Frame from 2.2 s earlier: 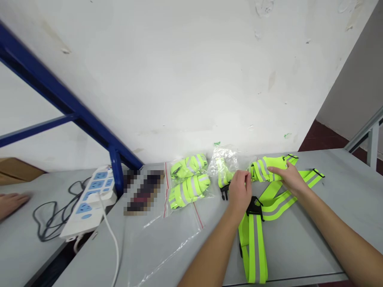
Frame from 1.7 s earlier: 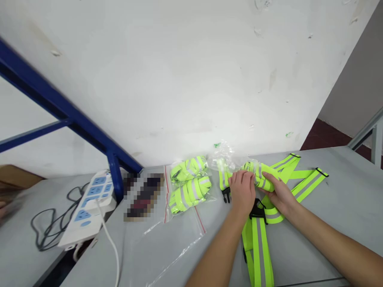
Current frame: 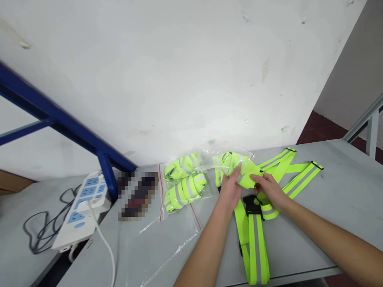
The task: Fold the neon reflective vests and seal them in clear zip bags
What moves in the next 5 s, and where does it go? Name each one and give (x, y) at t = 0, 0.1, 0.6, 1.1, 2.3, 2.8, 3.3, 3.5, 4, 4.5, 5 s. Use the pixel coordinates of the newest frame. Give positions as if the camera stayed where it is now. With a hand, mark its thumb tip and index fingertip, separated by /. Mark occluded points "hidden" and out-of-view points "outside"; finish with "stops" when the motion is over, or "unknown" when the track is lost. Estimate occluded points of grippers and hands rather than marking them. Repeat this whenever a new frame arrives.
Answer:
folded neon reflective vest: (241, 169) (240, 169) (237, 165) (238, 161) (245, 167) (252, 166) (255, 167) (257, 166) (261, 168) (264, 172) (260, 171)
clear zip bag: (229, 163) (230, 163) (231, 161) (235, 159) (244, 166) (252, 164) (255, 165) (257, 165) (260, 167) (263, 171) (258, 171)
left hand: (238, 165)/(241, 162) (231, 163)/(239, 161) (252, 172)/(250, 174) (255, 177)/(254, 173) (256, 178)/(248, 171) (249, 170)/(245, 173) (246, 173)/(242, 181) (246, 170)/(244, 177) (256, 174)/(251, 167) (249, 170)/(243, 177) (248, 170)/(244, 175)
right hand: (250, 175)/(254, 184) (251, 175)/(255, 185) (251, 176)/(252, 186) (251, 181)/(259, 187) (261, 173)/(257, 173) (253, 180)/(256, 184) (252, 181)/(255, 189) (256, 178)/(260, 187) (257, 178)/(260, 187) (248, 185)/(249, 190) (257, 183)/(260, 157)

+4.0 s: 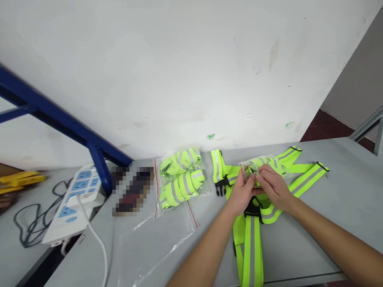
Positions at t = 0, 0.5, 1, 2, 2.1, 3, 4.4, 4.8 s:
folded neon reflective vest: (263, 167) (266, 171) (262, 170) (259, 175) (257, 173) (255, 173) (256, 171) (252, 170)
clear zip bag: (262, 166) (265, 171) (259, 169) (255, 173) (253, 170) (255, 171) (256, 171) (252, 170)
left hand: (258, 173)/(252, 165) (250, 169)/(243, 175) (249, 168)/(244, 173) (250, 173)/(251, 173) (248, 171)/(249, 171) (255, 182)/(252, 156) (242, 179)/(247, 158) (238, 177)/(244, 156)
right hand: (259, 178)/(262, 188) (248, 184)/(250, 189) (257, 182)/(262, 155) (258, 181)/(256, 165) (258, 179)/(256, 164) (251, 181)/(249, 169) (259, 173)/(262, 161) (256, 174)/(252, 161)

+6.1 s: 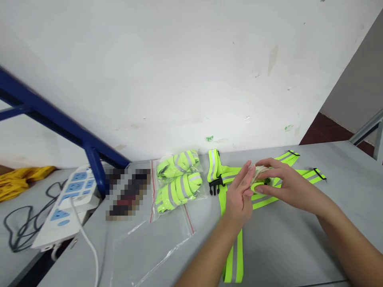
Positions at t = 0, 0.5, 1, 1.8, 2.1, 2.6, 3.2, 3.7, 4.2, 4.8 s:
folded neon reflective vest: (260, 180) (253, 182) (254, 181) (253, 186) (257, 185) (250, 181) (253, 183) (251, 180) (249, 182) (244, 186)
clear zip bag: (259, 179) (253, 181) (254, 181) (253, 185) (257, 184) (250, 179) (253, 181) (251, 179) (249, 182) (245, 184)
left hand: (249, 191)/(255, 167) (246, 187)/(251, 164) (243, 186)/(247, 163) (240, 185)/(248, 166) (245, 192)/(254, 170) (238, 188)/(245, 165) (245, 191)/(253, 169) (235, 187)/(246, 168) (238, 187)/(249, 173) (223, 180)/(240, 178)
right hand: (256, 187)/(255, 187) (253, 175)/(258, 180) (253, 179)/(257, 176) (260, 180)/(260, 178) (260, 171)/(267, 174) (253, 179)/(249, 172) (250, 182)/(251, 182) (253, 188)/(253, 174) (249, 186)/(247, 183) (260, 180)/(260, 180)

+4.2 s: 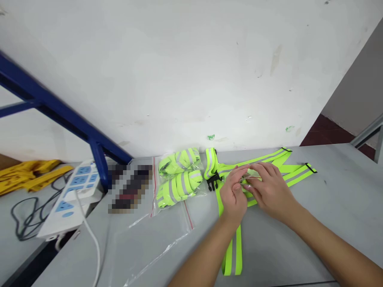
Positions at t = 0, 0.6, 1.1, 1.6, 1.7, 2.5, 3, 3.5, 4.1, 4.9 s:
folded neon reflective vest: (249, 181) (243, 184) (249, 179) (255, 178) (255, 179) (264, 180) (267, 178) (268, 178) (269, 181) (267, 178)
clear zip bag: (249, 180) (244, 182) (250, 178) (255, 175) (256, 177) (264, 179) (268, 177) (269, 177) (270, 178) (266, 176)
left hand: (237, 185)/(249, 171) (223, 177)/(240, 177) (258, 184)/(250, 179) (261, 179)/(251, 170) (261, 179)/(251, 173) (270, 162)/(264, 163) (270, 156)/(270, 161) (271, 156)/(269, 161) (275, 159)/(271, 165) (247, 167)/(247, 169)
right hand: (248, 185)/(247, 182) (260, 179)/(259, 179) (267, 174)/(267, 178) (267, 172)/(267, 176) (268, 172)/(267, 177) (277, 161)/(276, 164) (273, 161)/(270, 159) (279, 156)/(276, 157) (280, 159)/(281, 163) (284, 158)/(284, 161)

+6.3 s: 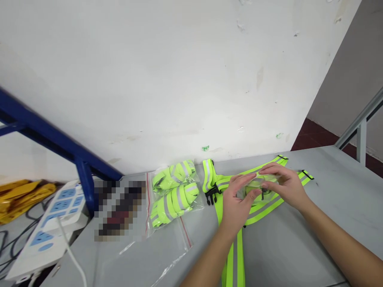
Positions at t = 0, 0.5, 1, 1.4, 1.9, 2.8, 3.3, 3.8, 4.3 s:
folded neon reflective vest: (259, 189) (259, 192) (254, 193) (254, 193) (255, 194) (256, 195) (256, 195) (255, 194) (252, 194)
left hand: (259, 187)/(257, 177) (254, 180)/(257, 178) (244, 179)/(247, 178) (243, 178)/(244, 177) (244, 180)/(245, 179) (249, 180)/(251, 178) (252, 181)/(253, 180) (248, 178)/(250, 177) (245, 178)/(248, 178)
right hand: (261, 183)/(261, 176) (260, 184)/(258, 175) (262, 182)/(265, 176) (250, 181)/(248, 175) (255, 181)/(255, 175) (255, 179)/(257, 176) (255, 180)/(256, 176) (260, 181)/(261, 175) (263, 175)/(266, 178)

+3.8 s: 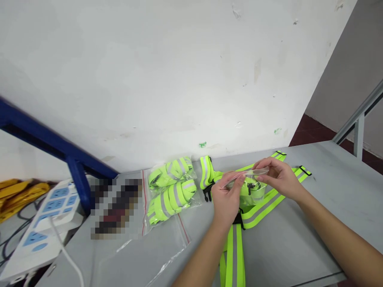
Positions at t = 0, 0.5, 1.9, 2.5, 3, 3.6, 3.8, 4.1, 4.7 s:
left hand: (245, 175)/(247, 173) (242, 174)/(245, 174) (250, 179)/(254, 179) (245, 181)/(248, 181) (244, 180)/(248, 180) (252, 171)/(254, 174) (253, 171)/(255, 174) (256, 171)/(256, 174) (251, 172)/(250, 176)
right hand: (258, 177)/(258, 171) (260, 170)/(264, 174) (255, 179)/(255, 179) (259, 178)/(259, 175) (263, 174)/(262, 173) stops

